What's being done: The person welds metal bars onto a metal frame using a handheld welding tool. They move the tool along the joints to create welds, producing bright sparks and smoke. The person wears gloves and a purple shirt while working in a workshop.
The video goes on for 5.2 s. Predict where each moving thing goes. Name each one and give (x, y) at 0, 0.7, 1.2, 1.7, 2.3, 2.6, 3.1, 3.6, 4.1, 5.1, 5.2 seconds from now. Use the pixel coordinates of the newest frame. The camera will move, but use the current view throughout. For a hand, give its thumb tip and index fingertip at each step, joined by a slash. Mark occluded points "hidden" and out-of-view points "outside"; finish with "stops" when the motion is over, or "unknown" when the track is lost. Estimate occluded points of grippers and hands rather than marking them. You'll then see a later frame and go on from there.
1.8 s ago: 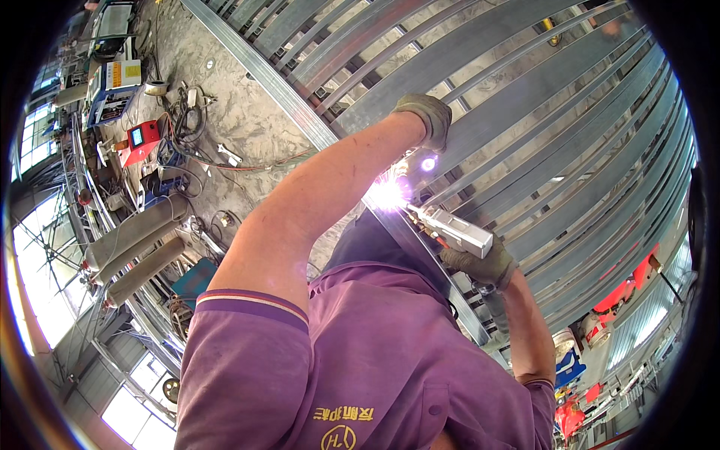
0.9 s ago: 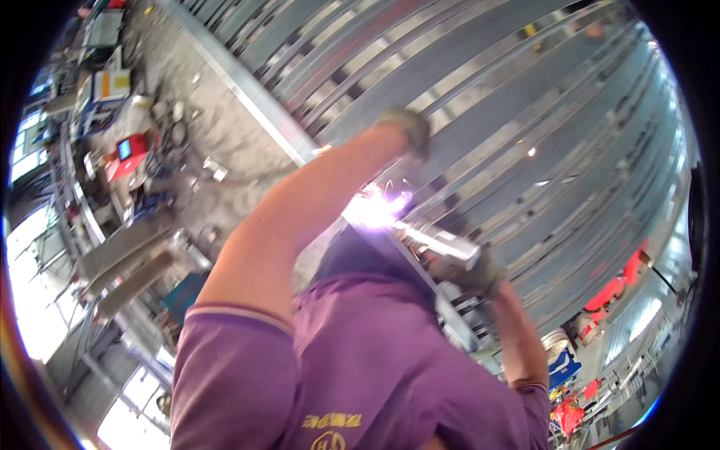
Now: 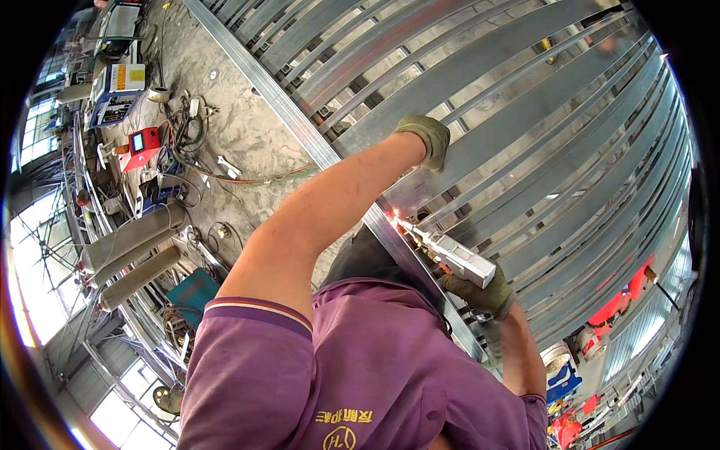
silver handheld welding gun: (458, 258) (440, 243) (438, 245) (439, 244) (441, 243) (459, 262) (467, 296) (456, 292) (466, 267) (444, 215) (442, 214)
left hand: (435, 170)/(423, 159) (439, 171)/(426, 163) (441, 170)/(427, 161) (440, 170)/(429, 160) (440, 170)/(428, 161) (438, 167)/(427, 152) (436, 162)/(427, 146) (448, 162)/(433, 146) (420, 146)/(424, 142) (425, 148)/(413, 147) (425, 149)/(416, 148)
right hand: (445, 286)/(447, 261) (425, 264)/(427, 245) (424, 267)/(428, 253) (425, 266)/(428, 253) (425, 266)/(428, 250) (441, 285)/(445, 266) (443, 315)/(450, 298) (427, 302)/(436, 284) (434, 283)/(449, 259) (424, 243)/(428, 217) (423, 244)/(426, 219)

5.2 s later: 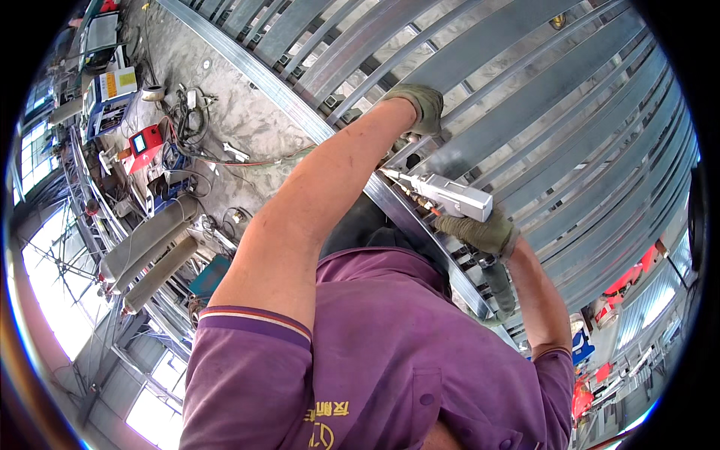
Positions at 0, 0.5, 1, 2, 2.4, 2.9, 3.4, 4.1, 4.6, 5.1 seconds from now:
silver handheld welding gun: (454, 197) (445, 199) (444, 200) (448, 205) (450, 207) (467, 214) (464, 202) (426, 161) (417, 162) (415, 163)
left hand: (433, 129)/(424, 127) (431, 129)/(422, 126) (434, 130)/(425, 126) (433, 130)/(424, 125) (433, 130)/(424, 126) (435, 130)/(420, 124) (411, 99)/(395, 84) stops
right hand: (437, 228)/(440, 201) (431, 231)/(433, 202) (431, 232)/(431, 204) (436, 235)/(439, 209) (438, 236)/(440, 210) (447, 241)/(451, 216) (443, 231)/(449, 202) (406, 189)/(410, 162) (401, 193)/(403, 168) (400, 193)/(402, 170)

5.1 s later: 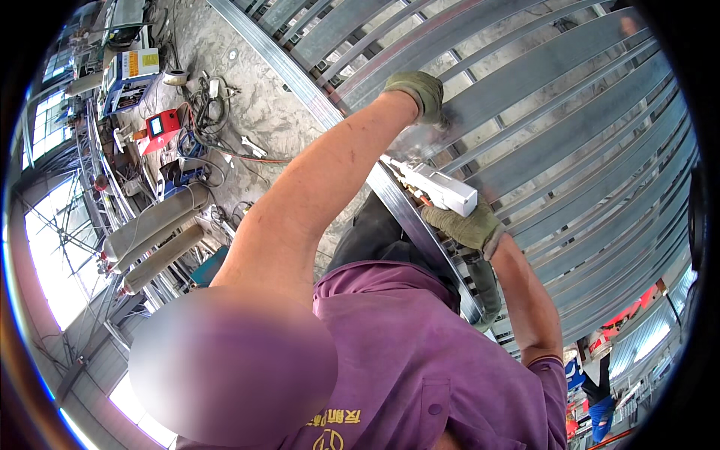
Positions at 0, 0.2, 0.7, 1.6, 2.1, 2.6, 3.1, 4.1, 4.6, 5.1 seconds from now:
silver handheld welding gun: (442, 188) (442, 189) (444, 190) (447, 195) (449, 198) (449, 200) (451, 204) (453, 209) (455, 213) (457, 215)
right hand: (425, 216)/(428, 193) (425, 217)/(429, 194) (426, 219)/(429, 196) (429, 223)/(435, 202) (432, 225)/(436, 205) (432, 228)/(437, 205) (434, 231)/(437, 207) (436, 236)/(441, 214) (436, 238)/(440, 216) (438, 243)/(443, 219)

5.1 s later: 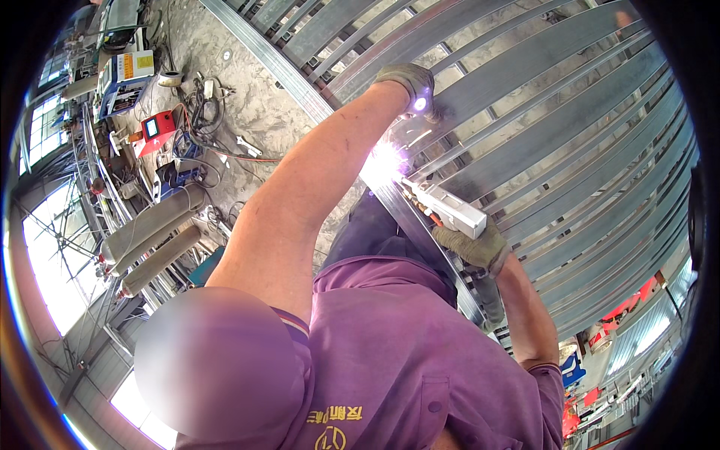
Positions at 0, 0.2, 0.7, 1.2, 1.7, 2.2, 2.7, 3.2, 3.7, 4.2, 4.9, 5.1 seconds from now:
silver handheld welding gun: (452, 209) (453, 211) (454, 216) (453, 223) (443, 187) (426, 160) (422, 164) (422, 166) (423, 166) (424, 169) (429, 174) (433, 179)
left hand: (436, 117)/(417, 101) (432, 114)/(416, 102) (434, 118)/(416, 106) (441, 123)/(415, 106) (411, 90)/(405, 82) (392, 97)/(395, 95) (404, 95)/(396, 95) stops
right hand: (434, 238)/(438, 214) (436, 237)/(438, 214) (438, 242)/(444, 218) (431, 246)/(441, 226) (416, 214)/(428, 182) (403, 186)/(411, 162) (402, 193)/(410, 165) (403, 194)/(411, 169) (405, 194)/(411, 169) (405, 195)/(411, 168) (410, 202)/(417, 179) (413, 205)/(421, 182)

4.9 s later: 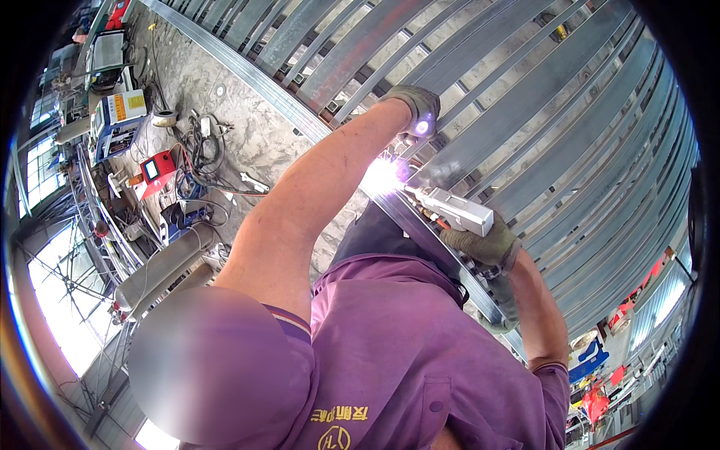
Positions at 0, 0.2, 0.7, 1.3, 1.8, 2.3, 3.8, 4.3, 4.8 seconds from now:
silver handheld welding gun: (458, 211) (462, 216) (480, 214) (461, 186) (422, 159) (417, 161) (422, 168) stops
left hand: (431, 135)/(419, 132) (429, 134)/(417, 131) (416, 96)/(400, 83) stops
right hand: (445, 241)/(446, 216) (447, 244)/(450, 219) (460, 239)/(466, 214) (440, 216)/(441, 185) (403, 188)/(406, 163) (401, 190)/(405, 171) (405, 198)/(407, 169) (408, 202)/(409, 175) (409, 205)/(411, 180)

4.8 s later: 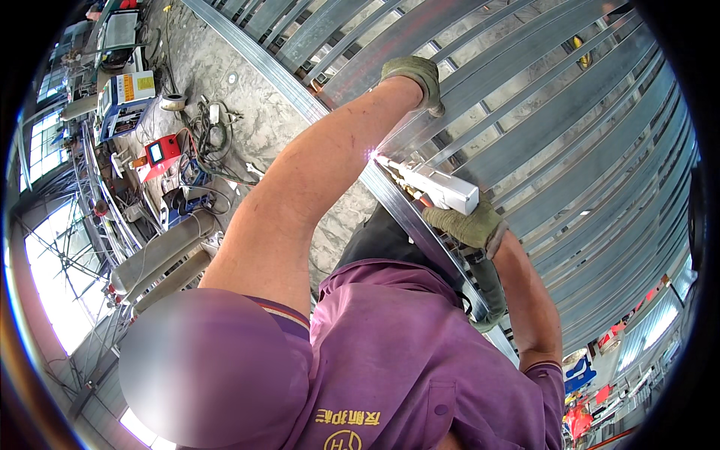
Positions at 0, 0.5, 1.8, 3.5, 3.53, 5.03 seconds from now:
silver handheld welding gun: (443, 188) (445, 191) (450, 198) (463, 210) (466, 212) (443, 154)
left hand: (436, 113)/(422, 90) (438, 115)/(419, 87) (436, 112)/(419, 88) (435, 112)/(416, 86) (436, 112)/(417, 87) (408, 97)/(399, 82)
right hand: (424, 219)/(427, 194) (427, 222)/(430, 198) (430, 227)/(435, 204) (444, 239)/(447, 209) (444, 238)/(448, 209) (416, 182)/(420, 157)

